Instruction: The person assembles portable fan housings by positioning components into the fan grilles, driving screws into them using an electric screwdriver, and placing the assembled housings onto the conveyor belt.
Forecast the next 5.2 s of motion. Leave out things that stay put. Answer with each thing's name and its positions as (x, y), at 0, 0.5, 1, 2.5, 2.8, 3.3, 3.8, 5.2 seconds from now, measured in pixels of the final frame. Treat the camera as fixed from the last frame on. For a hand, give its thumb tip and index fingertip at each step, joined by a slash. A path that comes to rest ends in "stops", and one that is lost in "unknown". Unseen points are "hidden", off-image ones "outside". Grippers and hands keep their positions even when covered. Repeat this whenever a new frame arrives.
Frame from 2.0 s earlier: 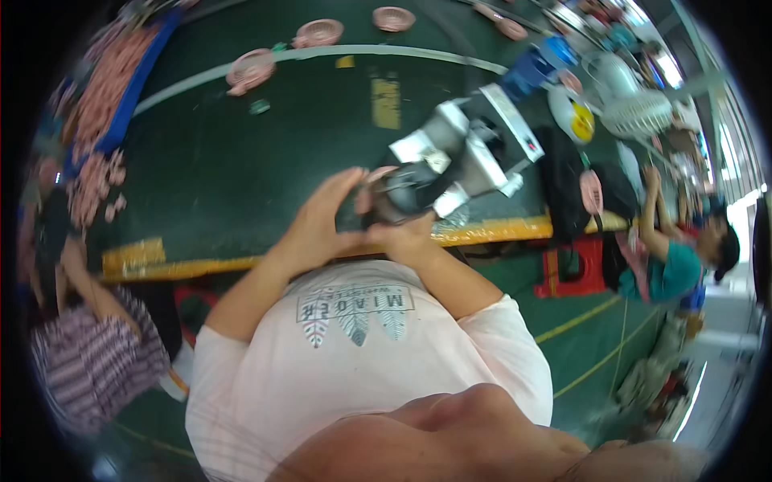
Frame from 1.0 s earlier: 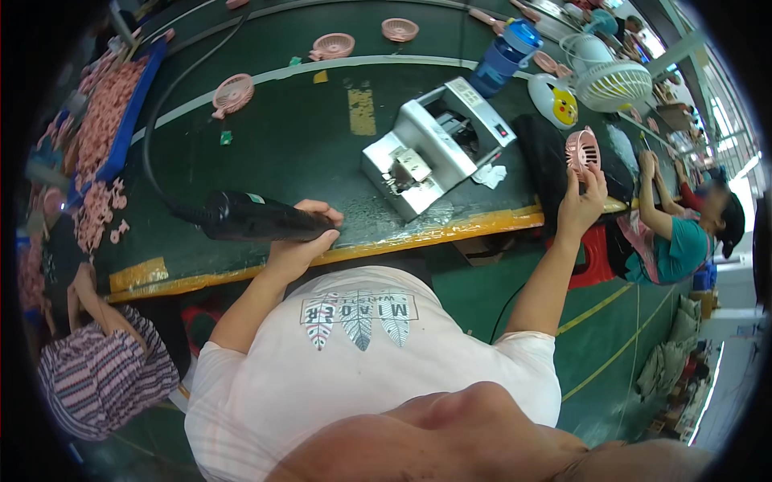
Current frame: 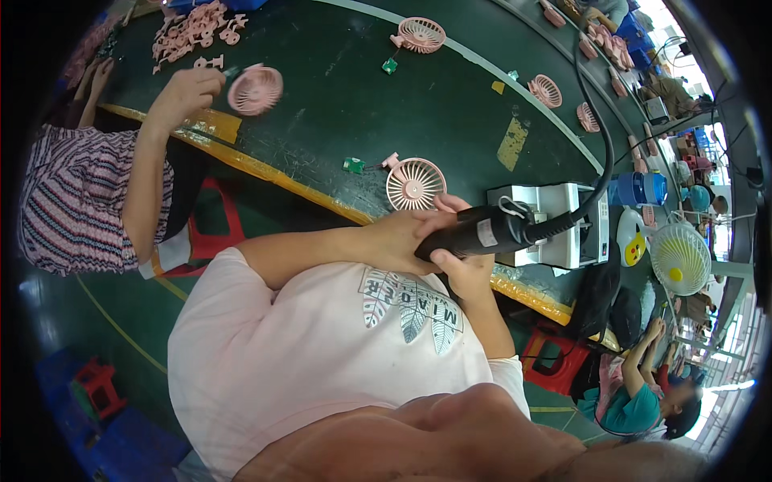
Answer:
black electric screwdriver: (473, 233) (550, 253) (552, 233) (512, 241) (538, 247) (542, 230) (516, 204) (590, 264)
pink fan grille housing: (415, 186) (426, 193) (440, 213) (442, 227) (441, 229) (443, 231) (447, 226) (304, 51)
left hand: (440, 272)/(453, 233) (418, 229)/(425, 222) (416, 238)/(426, 236) (428, 254)/(432, 241) (433, 253)/(436, 237) (437, 258)/(437, 247) (435, 259)/(435, 246) (302, 77)/(312, 71)
right hand: (429, 257)/(443, 198) (531, 259)/(552, 212) (599, 264)/(555, 194) (494, 255)/(501, 208) (569, 270)/(547, 212) (580, 258)/(553, 191) (527, 221)/(509, 169) (634, 309)/(622, 239)

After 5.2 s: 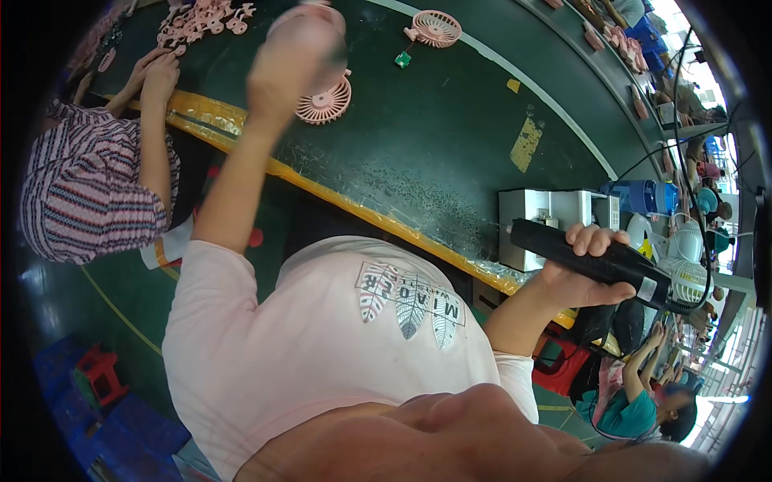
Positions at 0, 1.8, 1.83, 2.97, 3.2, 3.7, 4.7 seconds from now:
black electric screwdriver: (591, 259) (534, 269) (532, 269) (595, 277) (571, 275) (534, 262) (520, 265)
pink fan grille housing: (435, 28) (451, 30) (442, 29) (527, 80) stops
pink fan grille housing: (323, 99) (323, 99) (323, 99) (463, 223) stops
left hand: (305, 60)/(316, 54) (440, 28)/(428, 22) (439, 30)/(429, 24) (445, 246)/(445, 238) (450, 254)/(452, 242) (453, 253)/(458, 239) (453, 253)/(452, 242)
right hand: (633, 305)/(623, 236) (523, 293)/(534, 237) (521, 293)/(531, 236) (613, 310)/(613, 248) (599, 316)/(591, 245) (538, 296)/(540, 229) (514, 303)/(510, 233)

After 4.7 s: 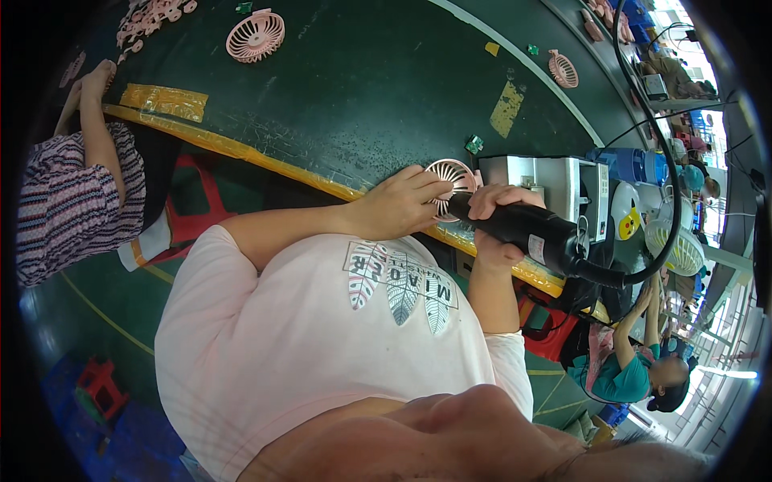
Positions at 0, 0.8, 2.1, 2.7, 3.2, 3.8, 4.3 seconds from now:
black electric screwdriver: (519, 228) (600, 236) (549, 202) (536, 180) (566, 220) (539, 242) (607, 229)
pink fan grille housing: (450, 189) (450, 195) (453, 194) (455, 188) (440, 176) hidden hidden
pink fan grille housing: (255, 36) (255, 36) (255, 36) (255, 36) (255, 36) (329, 74) (457, 186)
left hand: (435, 222)/(433, 211) (420, 220)/(431, 214) (422, 224)/(433, 215) (423, 222)/(431, 214) (410, 197)/(419, 191) (337, 107)/(336, 100) (435, 220)/(435, 211)
right hand: (517, 270)/(504, 193) (631, 279)/(617, 204) (556, 239)/(543, 160) (546, 209)/(516, 148) (593, 262)/(567, 179) (540, 273)/(524, 205) (621, 256)/(608, 199)

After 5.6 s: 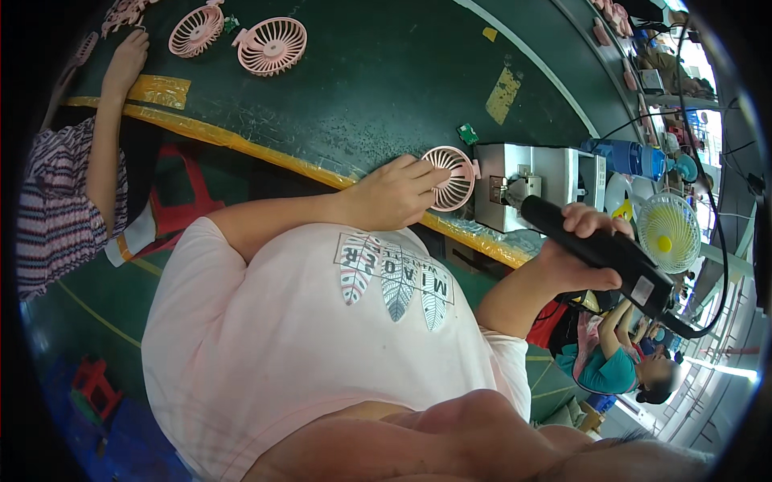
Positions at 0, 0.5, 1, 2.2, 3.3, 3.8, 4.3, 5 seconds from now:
black electric screwdriver: (598, 253) (577, 224) (527, 188) (496, 237) (511, 243) (502, 225) (497, 232) (584, 275)
pink fan grille housing: (446, 178) (446, 181) (438, 181) (586, 97) stops
pink fan grille housing: (271, 46) (271, 46) (271, 46) (271, 46) (421, 148) (412, 150) stops
left hand: (422, 204)/(427, 198) (419, 211)/(427, 201) (415, 212)/(425, 201) (437, 166)/(461, 154) (394, 174)/(401, 167) (382, 179)/(390, 170) (389, 187)/(389, 178) (393, 184)/(401, 178)
right hand: (615, 295)/(618, 221) (603, 269)/(589, 193) (529, 219)/(518, 148) (454, 246)/(483, 190) (478, 263)/(501, 201) (456, 246)/(491, 183) (463, 249)/(481, 194) (587, 309)/(605, 239)

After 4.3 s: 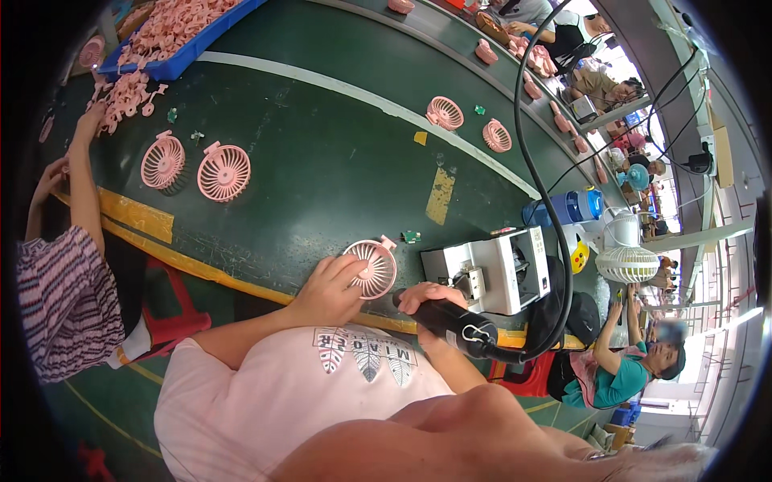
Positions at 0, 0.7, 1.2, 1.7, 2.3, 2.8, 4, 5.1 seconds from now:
black electric screwdriver: (449, 322) (536, 332) (497, 302) (450, 281) (463, 274) (532, 304) (450, 291) (433, 338)
pink fan grille housing: (369, 269) (371, 268) (393, 287) (392, 287) (391, 286) (384, 279) (386, 277) (375, 94)
left hand: (357, 301)/(356, 293) (360, 297)/(365, 291) (377, 313)/(384, 305) (376, 313)/(384, 303) (377, 312)/(382, 303) (377, 306)/(376, 300) (381, 307)/(379, 297) (357, 302)/(366, 286)
right hand: (422, 343)/(429, 295) (544, 359)/(548, 296) (519, 331)/(501, 266) (444, 308)/(438, 246) (472, 289)/(461, 232) (544, 321)/(538, 275) (442, 314)/(437, 262) (387, 351)/(414, 300)

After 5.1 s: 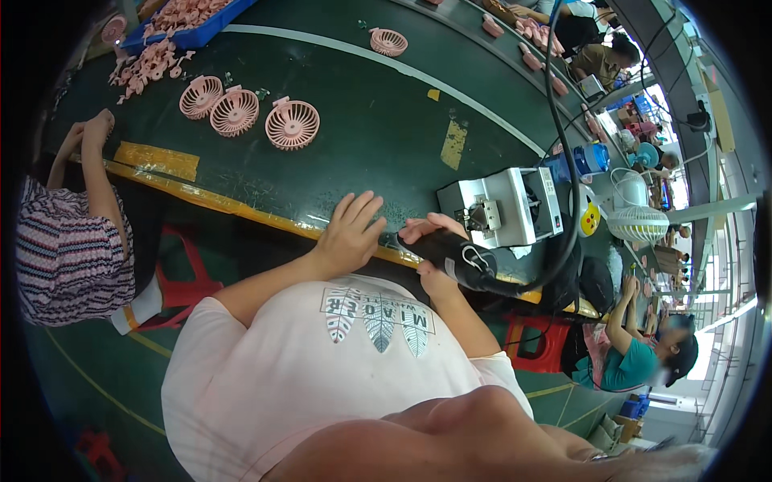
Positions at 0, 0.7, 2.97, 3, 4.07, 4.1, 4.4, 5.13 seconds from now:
black electric screwdriver: (449, 255) (446, 242) (504, 222) (499, 221) (544, 206) (541, 205) (489, 194) (473, 192)
pink fan grille housing: (292, 124) (292, 124) (417, 215) (416, 215) (418, 221) (418, 221) (417, 223) (418, 228)
left hand: (372, 239)/(382, 221) (378, 234)/(378, 224) (402, 248)/(405, 237) (402, 248)/(405, 237) (397, 253)/(405, 243) (398, 255)/(406, 245) (397, 252)/(406, 242) (399, 255)/(404, 248)
right hand: (403, 270)/(429, 216) (419, 239)/(455, 199) (519, 243)/(502, 196) (512, 242)/(497, 196) (564, 222)/(545, 179) (566, 222)/(544, 177) (486, 215)/(478, 173) (462, 208)/(456, 165)

